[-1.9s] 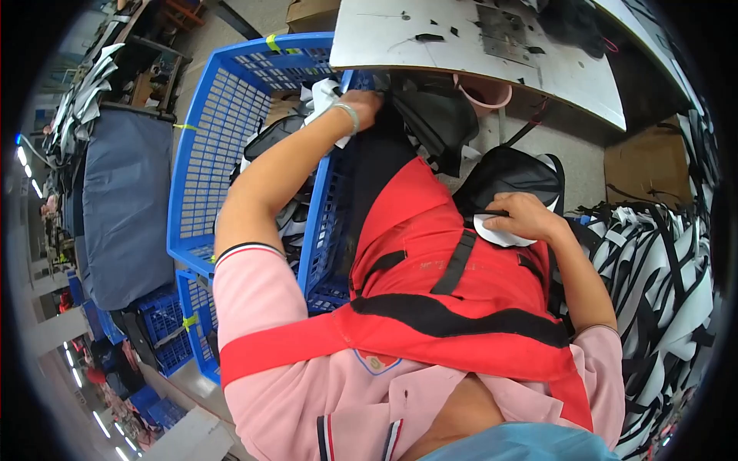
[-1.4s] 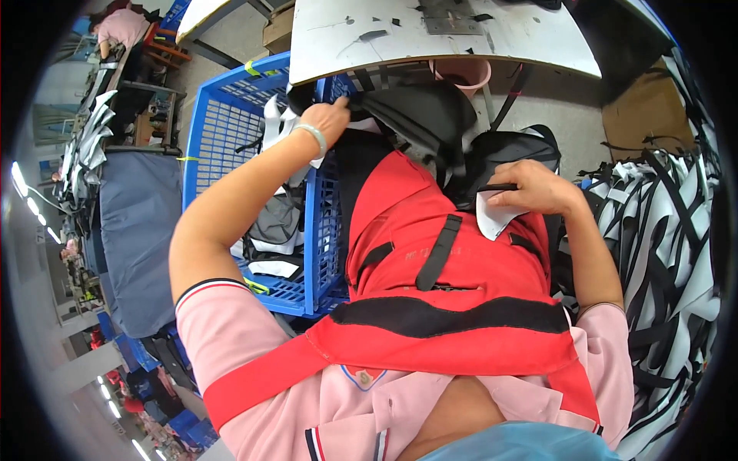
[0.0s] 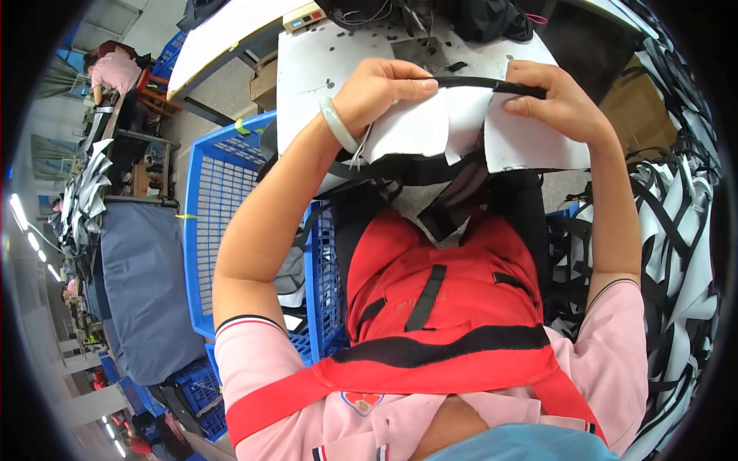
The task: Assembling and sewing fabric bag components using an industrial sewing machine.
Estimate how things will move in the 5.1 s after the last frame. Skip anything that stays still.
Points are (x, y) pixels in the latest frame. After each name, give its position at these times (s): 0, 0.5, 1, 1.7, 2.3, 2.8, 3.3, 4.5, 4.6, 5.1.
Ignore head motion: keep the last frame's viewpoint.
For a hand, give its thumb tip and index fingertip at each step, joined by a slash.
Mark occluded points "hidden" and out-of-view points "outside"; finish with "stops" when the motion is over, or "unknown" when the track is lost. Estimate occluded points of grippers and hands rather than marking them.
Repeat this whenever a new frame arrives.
gray, black and white bag panel with straps: (496, 161) (489, 136) (481, 133) (494, 179) (666, 218) hidden hidden hidden hidden hidden
gray, black and white bag panel with straps: (381, 144) (375, 119) (374, 119) (376, 198) (368, 190) (355, 180) (349, 182) (371, 172) (346, 186) (347, 170)
left hand: (435, 90)/(436, 92) (423, 49)/(423, 49) (413, 46)/(415, 44) (411, 169)/(412, 162) (431, 226)/(430, 229) (426, 215)/(423, 216) (423, 219)/(419, 220) (463, 226)/(461, 221) (457, 227)/(457, 222) (457, 237)/(464, 223)
right hand: (508, 112)/(519, 103) (491, 64)/(488, 50) (482, 55)/(482, 47) (490, 140)/(492, 129) unknown

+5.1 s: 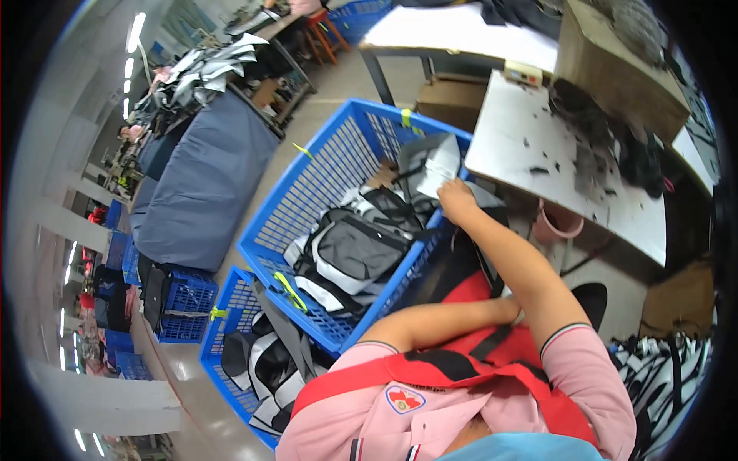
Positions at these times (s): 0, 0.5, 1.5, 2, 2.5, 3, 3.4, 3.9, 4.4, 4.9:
gray, black and white bag panel with straps: (479, 213) (496, 250) (587, 341) (600, 295) (600, 285) (613, 272) (607, 256) (599, 244) (599, 241) (597, 237)
gray, black and white bag panel with straps: (427, 167) (444, 193) (497, 377) (482, 267) (498, 272) (518, 243) (527, 213) (523, 210) (520, 211) (522, 204)
left hand: (533, 316)/(542, 309) (447, 241)/(462, 239) (561, 368)/(523, 351) (559, 243)/(571, 235) (570, 248)/(572, 238) (597, 208)/(597, 204) (599, 179)/(593, 178) (594, 165)/(588, 162) (594, 162)/(588, 157) (590, 154)/(585, 148)
right hand: (443, 215)/(438, 197) (439, 277)/(446, 271) (584, 347)/(599, 322) (609, 267)/(611, 262) (606, 259)/(607, 254) (624, 226)/(620, 224) (621, 197)/(616, 197) (618, 182)/(612, 184) (619, 179)/(612, 176) (616, 168)/(611, 168)

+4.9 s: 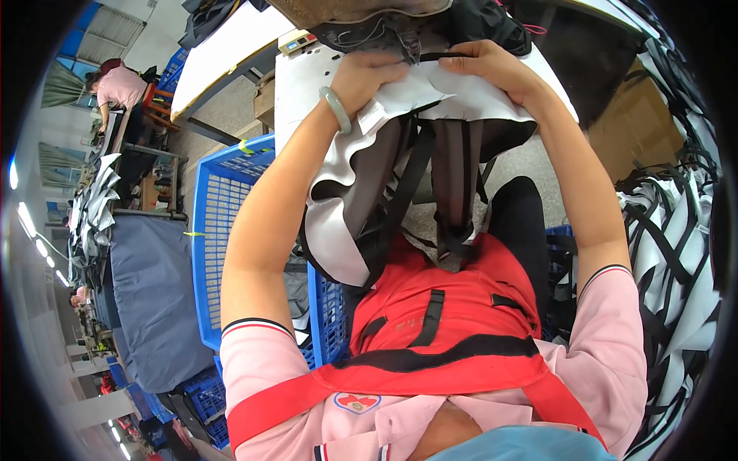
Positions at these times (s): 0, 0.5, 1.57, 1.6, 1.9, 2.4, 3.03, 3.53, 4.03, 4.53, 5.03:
gray, black and white bag panel with straps: (470, 150) (491, 222) (506, 211) stops
gray, black and white bag panel with straps: (363, 173) (393, 232) (371, 247) (371, 247) (370, 247) (370, 247) (370, 247) (369, 248) (371, 248) (369, 248) (387, 250)
left hand: (403, 70)/(399, 65) (421, 186)/(421, 187) (427, 218)/(429, 215) (427, 218)/(429, 215) (426, 218)/(428, 215) (426, 218)/(428, 214) stops
right hand: (445, 62)/(446, 63) (471, 208)/(474, 205) (457, 245)/(455, 233) (457, 245)/(455, 233) (457, 246)/(454, 234) (457, 244)/(453, 232) (456, 246)/(453, 233) (456, 244)/(454, 233) (455, 245)/(454, 233) (456, 246)/(453, 234) (472, 203)/(473, 181)

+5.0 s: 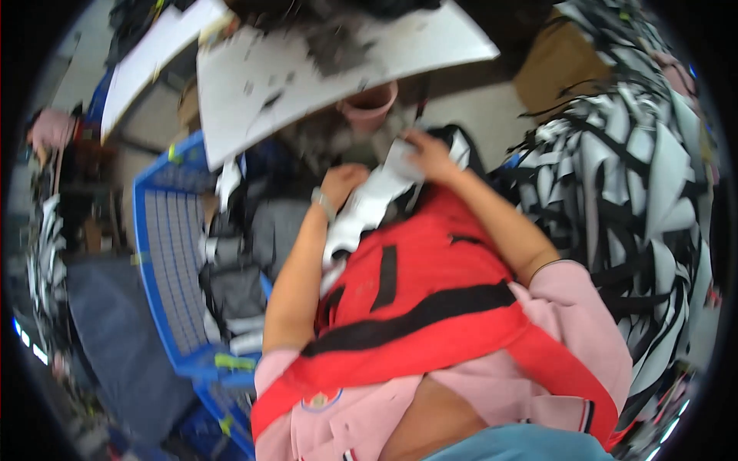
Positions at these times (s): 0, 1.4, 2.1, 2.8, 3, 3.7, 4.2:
gray, black and white bag panel with straps: (438, 156) (389, 173) (388, 179) (386, 177) (391, 177) (388, 144) (391, 148)
gray, black and white bag panel with straps: (329, 225) (319, 230) (324, 225) (319, 226) (317, 229) (274, 242) (189, 254)
gray, black and white bag panel with straps: hidden (206, 302) (206, 302) (206, 302) (206, 302) (197, 304) (123, 308)
left hand: (360, 180)/(362, 176) (326, 246)/(336, 265) (265, 209)/(267, 194) (272, 206)/(276, 199) (267, 230)/(266, 220) (212, 298)/(215, 292) (101, 297)/(102, 290)
right hand: (402, 159)/(399, 139) (334, 191)/(325, 192) (349, 215)/(334, 212) (346, 217)/(333, 214) (347, 220)/(336, 217) (365, 114)/(354, 114) (372, 112)/(361, 80)

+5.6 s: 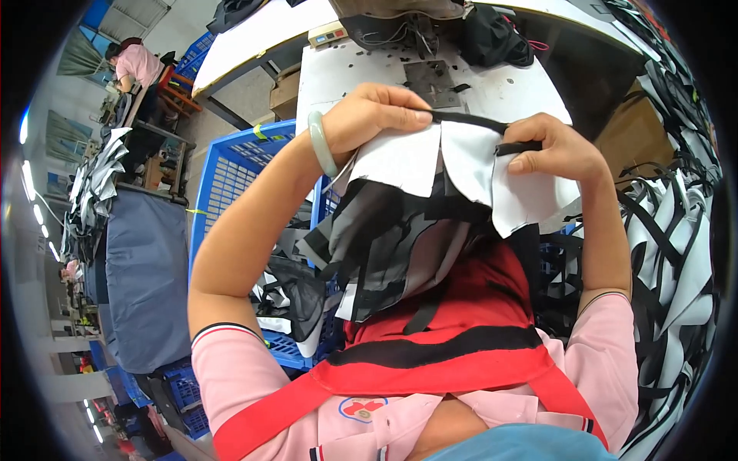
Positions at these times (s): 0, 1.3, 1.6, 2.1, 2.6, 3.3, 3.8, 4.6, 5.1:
gray, black and white bag panel with straps: (525, 202) (499, 128) (498, 124) (497, 124) (505, 120) (603, 259) (703, 307) hidden (700, 266)
gray, black and white bag panel with straps: (432, 230) (440, 167) (438, 162) (441, 159) (450, 148) (563, 213) (700, 288) (709, 293) (696, 261)
gray, black and white bag panel with straps: (363, 219) (375, 163) (377, 158) (378, 152) (380, 145) (376, 212) (389, 222) (392, 206) (386, 203)
left hand: (427, 126)/(432, 127) (415, 73)/(423, 74) (416, 71)/(424, 73) (414, 73)/(420, 67) (402, 69)/(411, 58) (410, 174)/(411, 176) (434, 204)/(435, 204) (441, 231)/(439, 226) (447, 235)/(445, 231)
right hand: (510, 177)/(508, 161) (478, 105)/(478, 99) (476, 103)/(478, 99) (474, 98)/(469, 88) (488, 87)/(487, 82) (593, 206)/(603, 195) unknown

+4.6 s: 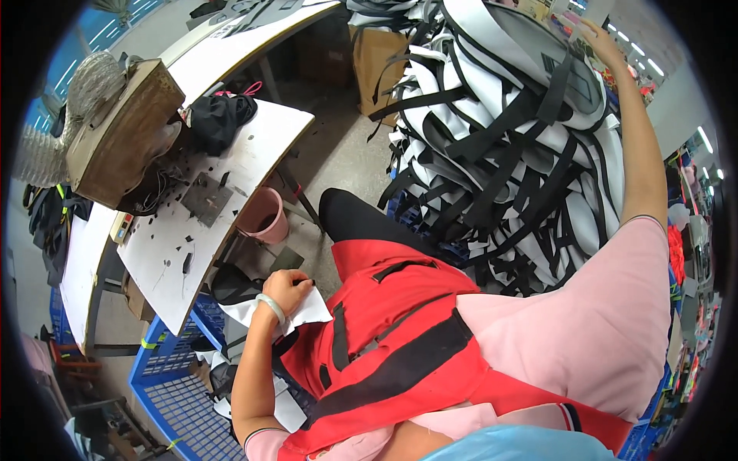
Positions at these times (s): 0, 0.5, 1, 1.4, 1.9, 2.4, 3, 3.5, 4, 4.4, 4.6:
gray, black and white bag panel with straps: (530, 63) (489, 64) (489, 64) (489, 64) (489, 64) (489, 64) (489, 64) (489, 64) (489, 64) hidden hidden
gray, black and white bag panel with straps: (525, 63) (484, 67) (484, 67) (484, 67) (484, 67) (484, 67) (484, 67) (484, 67) (484, 67) hidden hidden
gray, black and white bag panel with straps: (263, 305) (260, 308) (250, 304) (240, 323) (241, 298) (255, 307) (275, 277) (298, 254) (314, 272) (311, 251) (286, 236)
gray, black and white bag panel with label: hidden hidden (234, 433) (234, 433) (237, 414) (222, 417) (233, 377) (275, 348) (283, 335) (229, 329) (208, 322)
left hand: (308, 284)/(306, 282) (316, 282)/(313, 280) (327, 263)/(331, 258) (251, 361)/(250, 357) (240, 372)/(240, 373) (284, 337)/(274, 346) (252, 303)/(244, 315) (292, 280)/(285, 286) (298, 289)/(289, 298) (255, 270)/(246, 279) (231, 248)/(227, 250)
right hand: (579, 28)/(579, 20) (497, 91)/(498, 69) (332, 145)/(306, 132) (272, 291)/(246, 281) (309, 300)/(294, 298) (280, 316)/(248, 317) (285, 316)/(272, 316) (305, 294)/(273, 260) (300, 275)/(286, 278) (279, 247)/(270, 249) (250, 231)/(249, 228)

